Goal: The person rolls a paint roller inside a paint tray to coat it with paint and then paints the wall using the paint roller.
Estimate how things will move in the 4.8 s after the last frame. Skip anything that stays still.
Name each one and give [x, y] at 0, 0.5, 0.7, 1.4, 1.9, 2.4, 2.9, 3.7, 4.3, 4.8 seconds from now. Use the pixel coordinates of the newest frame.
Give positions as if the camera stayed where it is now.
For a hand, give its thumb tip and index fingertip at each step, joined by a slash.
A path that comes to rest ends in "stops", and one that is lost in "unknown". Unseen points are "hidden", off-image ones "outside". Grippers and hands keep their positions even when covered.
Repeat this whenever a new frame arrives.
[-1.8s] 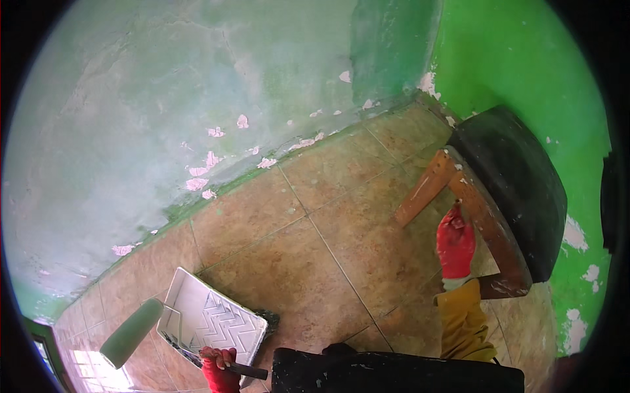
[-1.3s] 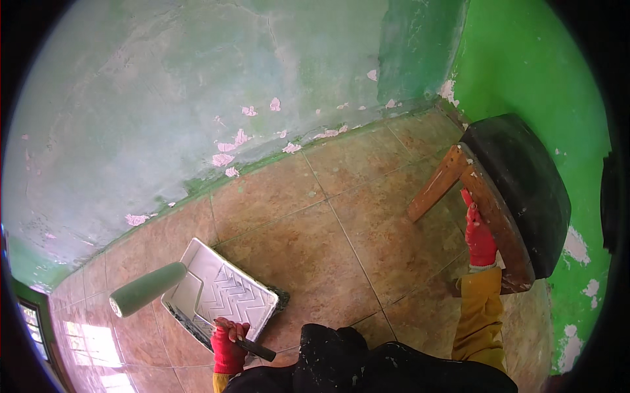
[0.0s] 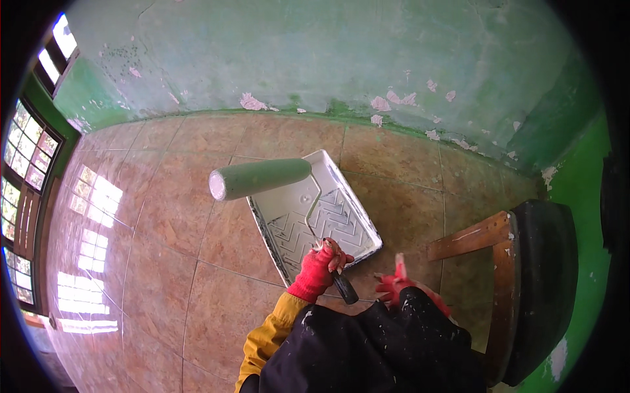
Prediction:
paint roller: [290, 192] [293, 191] [297, 190] [285, 197] [278, 185] [284, 185] [288, 184] [288, 205] [273, 177] [434, 19]
left hand: [325, 244]/[333, 256] [336, 243]/[343, 254] [343, 240]/[346, 257] [331, 233]/[343, 238] [345, 232]/[353, 238] [345, 232]/[352, 243] [350, 235]/[353, 247] [328, 232]/[340, 237] [306, 195]/[337, 208] [429, 69]/[450, 138]
right hand: [394, 274]/[379, 279] [343, 292]/[346, 274] [341, 287]/[342, 283] [339, 272]/[344, 274] [351, 276]/[360, 277] [347, 277]/[357, 277] [341, 285]/[350, 285] [343, 271]/[343, 266] [324, 228]/[326, 205] [556, 95]/[544, 130]

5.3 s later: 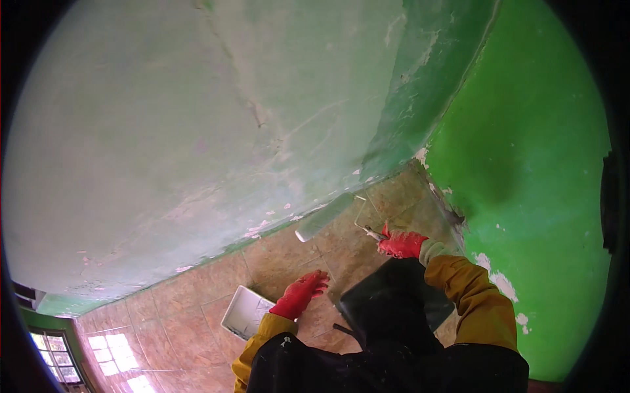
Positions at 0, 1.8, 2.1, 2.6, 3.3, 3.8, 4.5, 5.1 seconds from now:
paint roller: [340, 216] [369, 107] [374, 111] [390, 76] [377, 122] [392, 59] [370, 106] [360, 160]
left hand: [314, 272]/[325, 273] [366, 206]/[364, 206] [380, 209]/[377, 209] [396, 203]/[389, 200] [509, 299]/[525, 295] [507, 280]/[519, 267] [404, 209]/[390, 208] [383, 229]/[369, 218]
right hand: [379, 244]/[383, 249] [395, 174]/[390, 163] [394, 183]/[390, 168] [409, 141]/[399, 132] [392, 171]/[388, 160] [402, 130]/[401, 114] [390, 168]/[386, 157] [379, 206]/[378, 199]

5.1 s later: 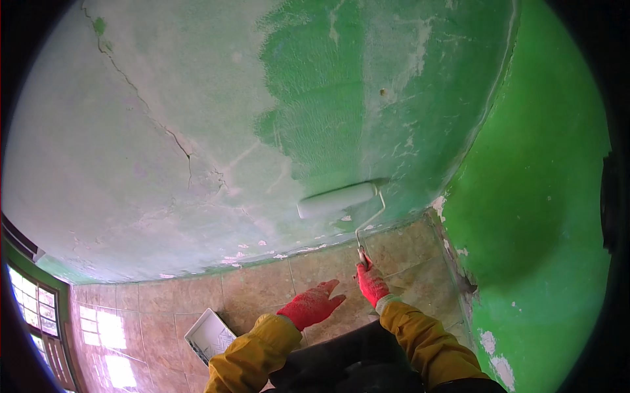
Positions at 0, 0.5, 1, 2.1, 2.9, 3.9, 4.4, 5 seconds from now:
paint roller: [346, 204] [341, 169] [351, 220] [352, 196] [355, 245] [361, 179] [352, 33] hidden
left hand: [343, 297]/[334, 279] [349, 291]/[345, 276] [338, 303]/[334, 296] [342, 296]/[339, 290] [331, 300]/[328, 296] [362, 264]/[360, 255] [404, 130]/[399, 127] unknown
right hand: [360, 265]/[363, 255] [357, 247]/[360, 232] [376, 277]/[375, 262] [370, 264]/[371, 253] [364, 277]/[367, 266] [379, 251]/[380, 237] [386, 146]/[393, 136] unknown

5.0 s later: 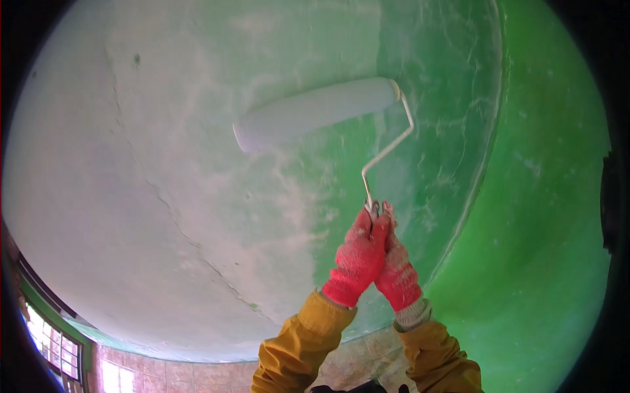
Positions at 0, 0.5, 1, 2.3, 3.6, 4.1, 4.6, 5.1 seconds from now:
paint roller: [335, 123] outside hidden outside hidden outside hidden hidden
left hand: [383, 217]/[383, 209] outside outside [467, 86]/[425, 67] [443, 1]/outside [434, 29]/[385, 18] [419, 34]/[365, 17] [360, 83]/[324, 62]
right hand: [367, 244]/[387, 206] [324, 4]/outside unknown

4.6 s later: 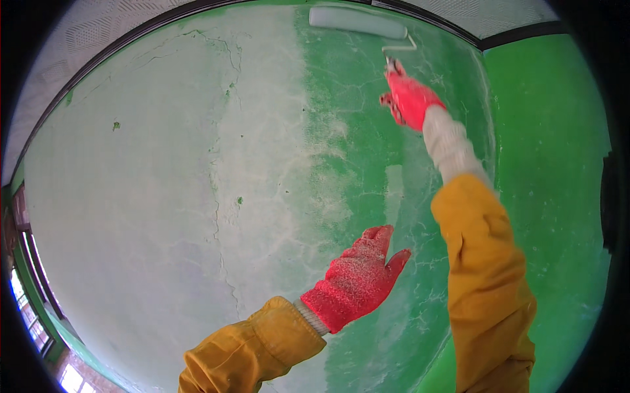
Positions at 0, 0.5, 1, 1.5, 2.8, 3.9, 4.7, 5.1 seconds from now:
paint roller: [367, 28] [367, 72] [357, 15] [374, 201] [375, 176] [371, 193] [379, 44] [377, 204]
left hand: [402, 252]/[382, 228] [373, 270]/[358, 247] [374, 264]/[360, 239] [373, 281]/[364, 270] [394, 247]/[384, 256] [371, 315]/[363, 303] [359, 312]/[355, 294] [370, 351]/[367, 337]
right hand: [386, 69]/[386, 68] [395, 136]/[399, 125] [374, 46]/[378, 44] [380, 282]/[387, 264] [361, 279]/[371, 253] [394, 285]/[398, 268] [381, 64]/[372, 67] [388, 288]/[385, 288]

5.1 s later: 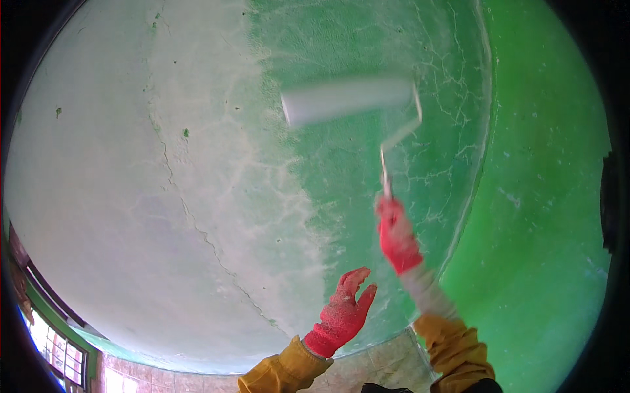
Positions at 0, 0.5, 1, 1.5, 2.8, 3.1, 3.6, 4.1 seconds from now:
paint roller: [360, 110] [368, 200] [359, 239] [358, 248] [361, 279] [357, 311] [351, 305] [353, 327]
left hand: [370, 289]/[365, 271] [371, 317]/[366, 306] [355, 334]/[349, 326] [358, 343]/[352, 335] [358, 348]/[349, 343] [358, 349]/[353, 344] [358, 352]/[355, 344] [364, 364]/[363, 358]
right hand: [384, 210]/[381, 210] [381, 283]/[379, 285] [359, 305]/[368, 289] [361, 311]/[362, 313] [368, 327]/[362, 330] [360, 350]/[360, 344] [353, 342]/[354, 334] [357, 356]/[359, 351]

